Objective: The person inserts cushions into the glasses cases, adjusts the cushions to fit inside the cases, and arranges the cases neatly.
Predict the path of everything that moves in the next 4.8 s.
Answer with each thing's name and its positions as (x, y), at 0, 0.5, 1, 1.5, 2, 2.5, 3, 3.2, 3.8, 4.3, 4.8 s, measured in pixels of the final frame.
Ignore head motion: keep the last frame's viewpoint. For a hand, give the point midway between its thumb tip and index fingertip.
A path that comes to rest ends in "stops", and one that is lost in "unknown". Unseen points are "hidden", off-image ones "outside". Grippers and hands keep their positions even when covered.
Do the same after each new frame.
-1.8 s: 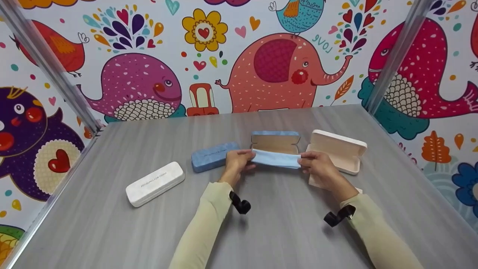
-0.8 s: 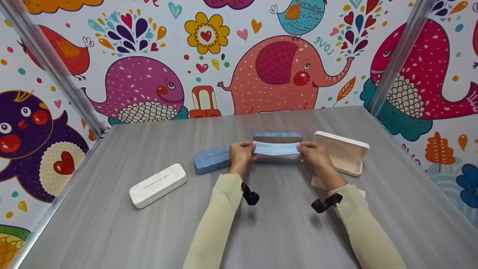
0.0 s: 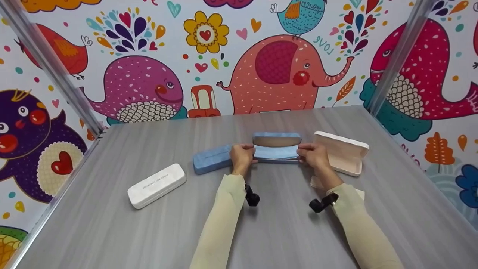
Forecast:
left hand: (254, 151) (253, 150) (253, 150) (248, 140) (254, 135) (257, 141) (258, 141) (256, 142) (256, 144) (257, 148) (256, 154)
right hand: (297, 152) (297, 153) (299, 151) (305, 144) (302, 139) (299, 136) (298, 140) (298, 142) (296, 145) (295, 148) (297, 155)

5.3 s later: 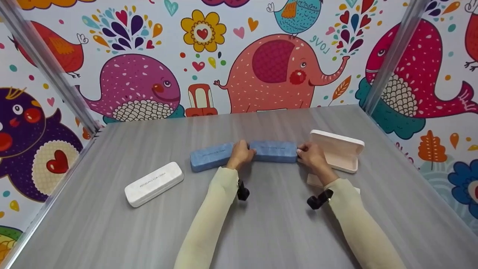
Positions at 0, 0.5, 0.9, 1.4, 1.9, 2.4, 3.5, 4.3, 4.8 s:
cream folded cloth: (315, 181) (315, 181) (315, 181) (315, 181) (315, 181) (315, 181) (337, 184) (335, 178) (334, 168)
left hand: (251, 153) (253, 156) (253, 149) (268, 148) (289, 160) (304, 170) (312, 181) (313, 176) (310, 164)
right hand: (297, 154) (297, 153) (301, 154) (314, 153) (336, 162) (347, 174) (351, 190) (349, 187) (348, 174)

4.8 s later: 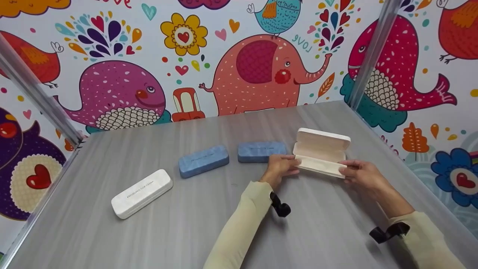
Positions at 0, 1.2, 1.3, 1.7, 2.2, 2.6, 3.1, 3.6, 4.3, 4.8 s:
cream folded cloth: (320, 167) (318, 153) (319, 153) (319, 154) stops
left hand: (299, 162) (297, 152) (298, 152) (297, 152) (297, 151) (299, 141) (299, 133) (302, 136) (302, 138) (302, 143)
right hand: (336, 170) (339, 155) (339, 155) (340, 155) (339, 157) (345, 155) (353, 143) (345, 143) (342, 147) (340, 150)

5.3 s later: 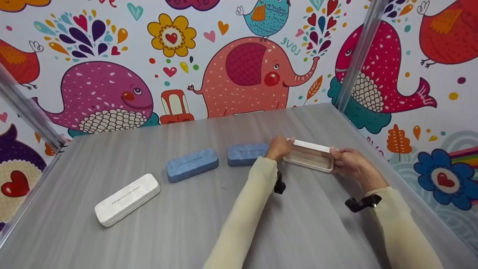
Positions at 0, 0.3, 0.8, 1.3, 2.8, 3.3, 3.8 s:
right hand: (328, 154) (329, 156) (329, 158) (330, 160) (330, 164) (328, 168) (329, 171)

